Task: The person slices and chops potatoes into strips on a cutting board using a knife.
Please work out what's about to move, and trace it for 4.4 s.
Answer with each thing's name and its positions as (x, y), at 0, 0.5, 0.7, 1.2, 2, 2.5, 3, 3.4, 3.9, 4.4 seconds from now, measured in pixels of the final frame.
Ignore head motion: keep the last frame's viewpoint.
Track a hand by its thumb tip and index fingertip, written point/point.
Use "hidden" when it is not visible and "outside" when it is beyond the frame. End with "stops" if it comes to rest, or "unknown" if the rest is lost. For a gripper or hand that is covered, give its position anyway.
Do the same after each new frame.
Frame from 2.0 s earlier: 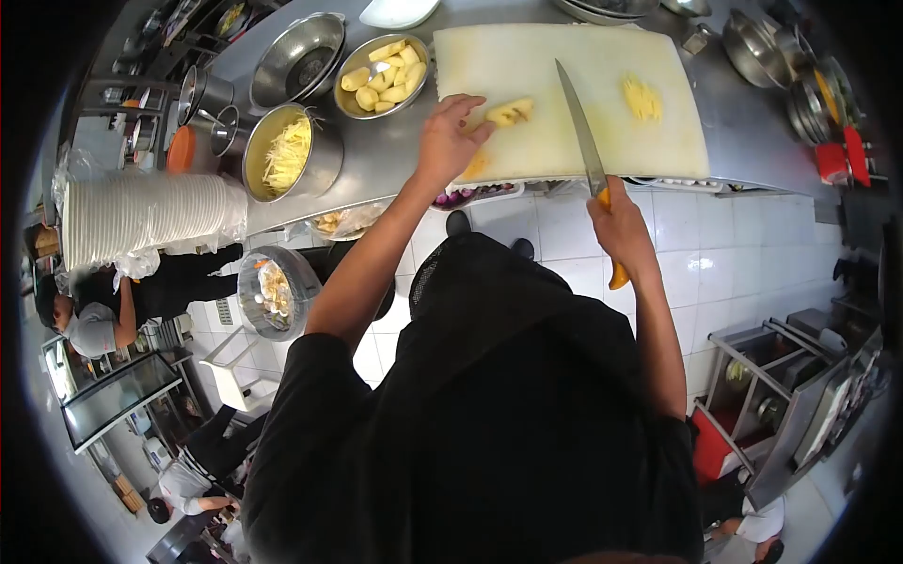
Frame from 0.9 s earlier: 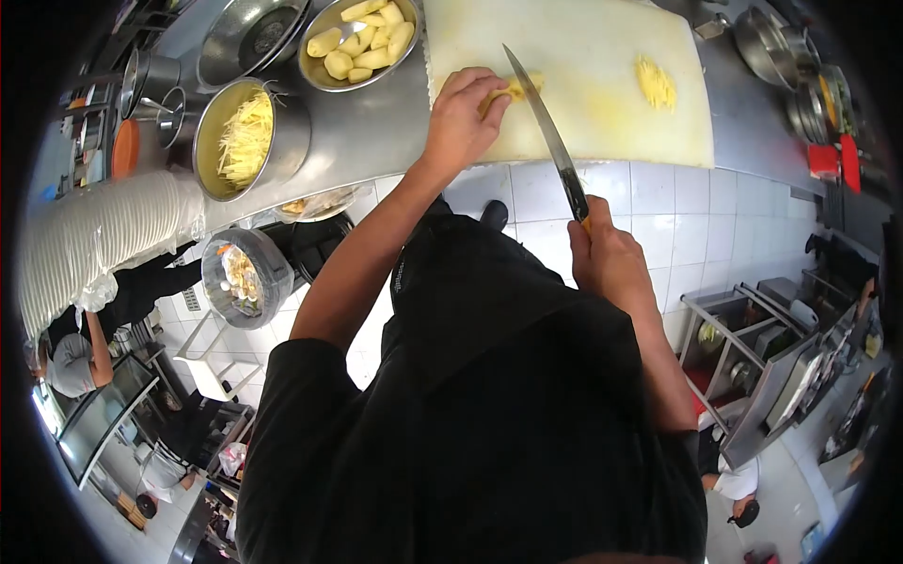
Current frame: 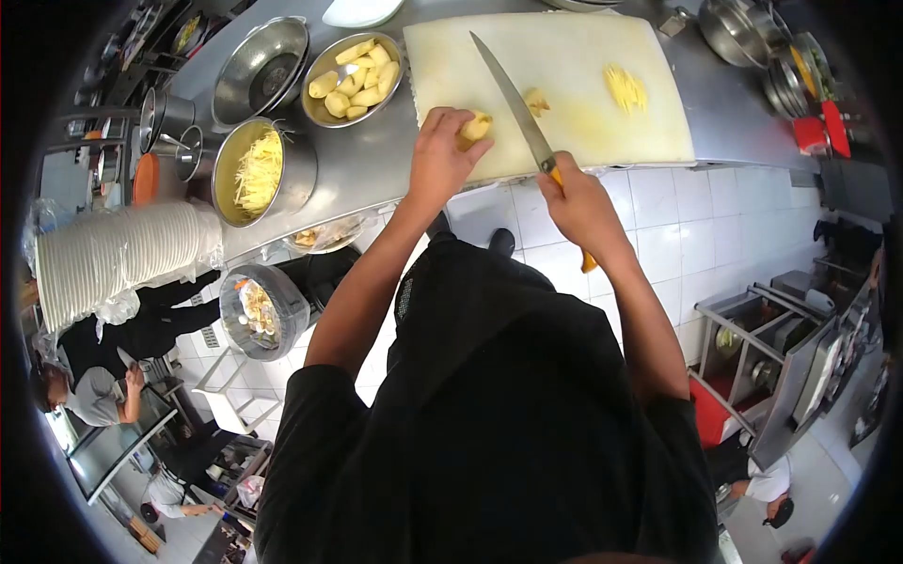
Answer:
long knife with orange handle: (540, 149) (616, 204) (614, 216) (606, 222) (578, 218) (566, 211) (567, 210) (567, 214) (568, 193) (636, 219)
peeled yellow potato chunk: (536, 102) (536, 102) (529, 101) (539, 127) (533, 135) (532, 134) (531, 137) (533, 134) (536, 129) hidden
left hand: (482, 140)/(470, 118) (518, 113)/(533, 85) (519, 103)/(543, 84) (538, 145)/(535, 115) (540, 133)/(538, 120) (540, 135)/(539, 123) (540, 138)/(540, 124) (540, 136)/(540, 120) (539, 135)/(537, 117) (560, 133)/(574, 109)
right hand: (543, 178)/(557, 174) (611, 240)/(616, 242) (611, 250)/(614, 251) (605, 257)/(613, 240) (579, 262)/(589, 241) (578, 270)/(584, 245) (578, 272)/(584, 244) (579, 271)/(583, 247) (574, 236)/(580, 228) (626, 247)/(632, 239)

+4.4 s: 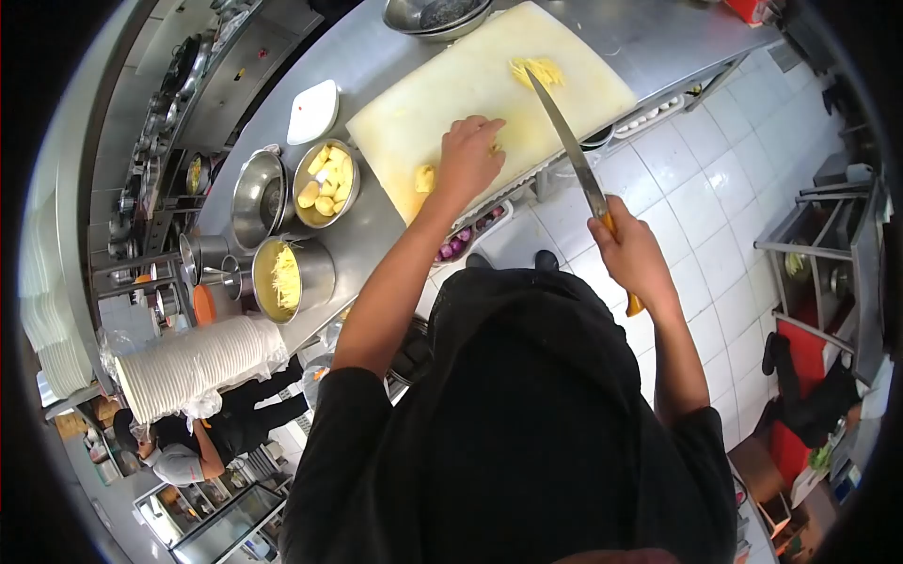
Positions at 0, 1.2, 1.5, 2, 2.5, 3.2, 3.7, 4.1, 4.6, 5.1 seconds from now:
long knife with orange handle: (593, 190) (550, 162) (541, 166) (542, 174) (549, 171) (550, 173) (551, 175) (555, 183) (541, 169) (520, 154)
peeled yellow potato chunk: (425, 179) (425, 179) (425, 179) (425, 178) (428, 176) (440, 165) (428, 168) (422, 164) stops
peeled yellow potato chunk: hidden (477, 151) (477, 151) (477, 151) (477, 151) (477, 151) (477, 151) (490, 143) (498, 139) (499, 138)
left hand: (499, 149)/(499, 122) (297, 419)/(295, 438) (358, 283)/(344, 276) (433, 194)/(420, 165) (436, 191)/(410, 159) (452, 178)/(435, 150) (445, 166)/(429, 149) (494, 147)/(489, 134) stops
right hand: (593, 222)/(601, 210) (556, 188)/(554, 165) (559, 204)/(557, 170) (562, 218)/(556, 175) (573, 212)/(567, 174) (570, 215)/(570, 179) (572, 214)/(569, 176) (574, 219)/(573, 185) (558, 200)/(553, 165) (536, 179)/(525, 134)

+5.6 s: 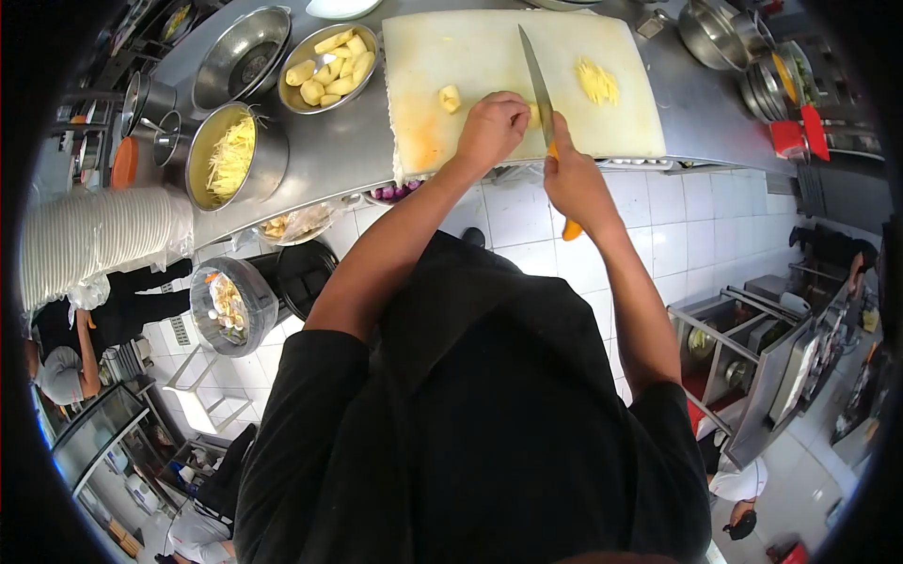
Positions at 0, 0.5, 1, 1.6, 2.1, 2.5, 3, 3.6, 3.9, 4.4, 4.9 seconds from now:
long knife with orange handle: (547, 128) (543, 109) (542, 109) (543, 109) (542, 116) (551, 130) (547, 117) (545, 112) (548, 128) (552, 127) (547, 118)

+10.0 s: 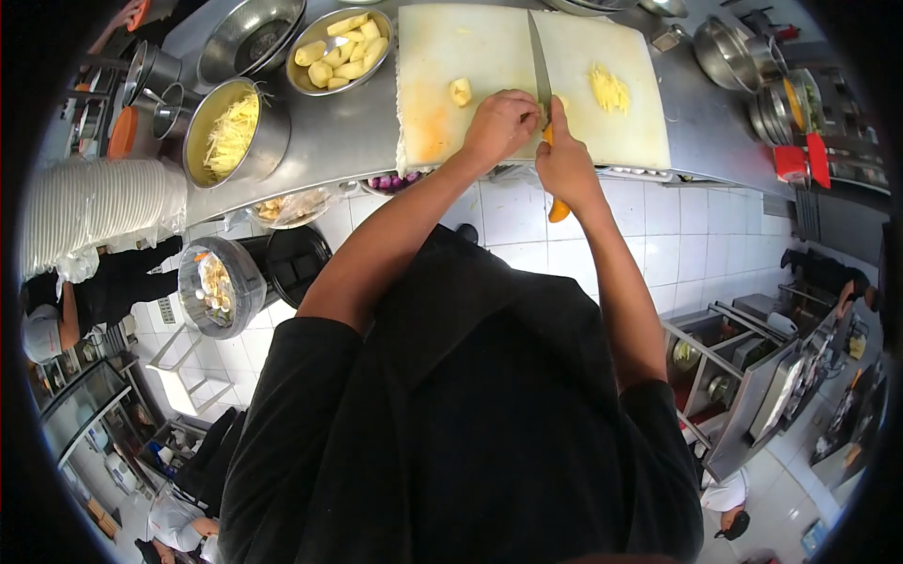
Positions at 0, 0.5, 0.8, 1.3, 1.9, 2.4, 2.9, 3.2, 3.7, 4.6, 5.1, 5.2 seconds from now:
long knife with orange handle: (545, 110) (553, 129) (547, 119) (555, 125) (552, 127) (557, 129) (552, 128) (547, 126) (553, 128) (562, 133) (550, 137) (551, 136)
right hand: (550, 143)/(561, 99) (559, 158)/(567, 114) (549, 150)/(563, 106) (563, 158)/(569, 113) (557, 157)/(566, 113) (563, 159)/(570, 114) (556, 163)/(566, 117) (547, 160)/(559, 114) (555, 159)/(567, 116) (567, 167)/(574, 120) (553, 168)/(564, 121) (553, 167)/(564, 120)

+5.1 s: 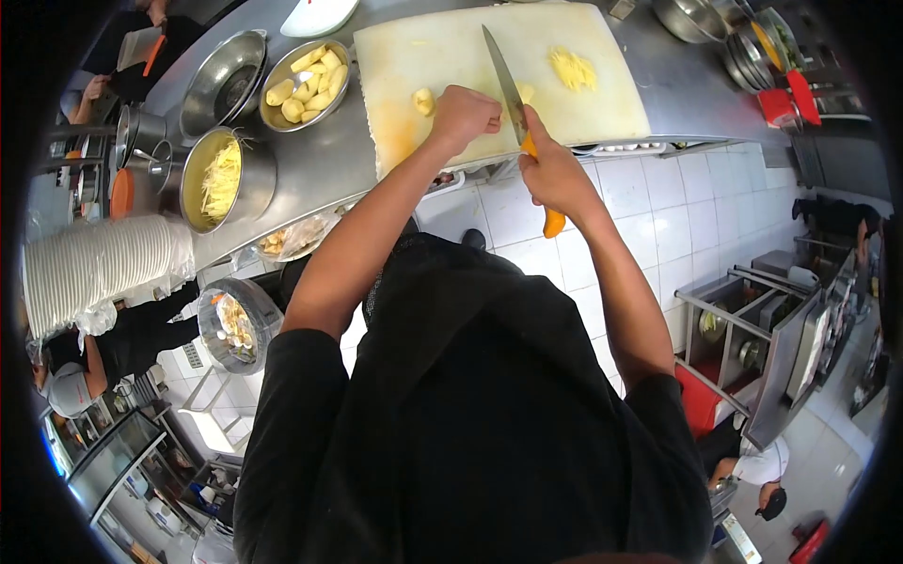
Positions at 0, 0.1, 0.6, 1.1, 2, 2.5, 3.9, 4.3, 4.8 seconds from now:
long knife with orange handle: (521, 127) (521, 126) (519, 123) (514, 119) (519, 119) (511, 110) (517, 119) (508, 105) (518, 121)
right hand: (529, 157)/(532, 108) (529, 157)/(532, 108) (525, 156)/(529, 107) (523, 147)/(526, 98) (527, 149)/(529, 102) (516, 146)/(524, 97) (525, 149)/(527, 103) (519, 136)/(521, 89) (527, 152)/(526, 106)

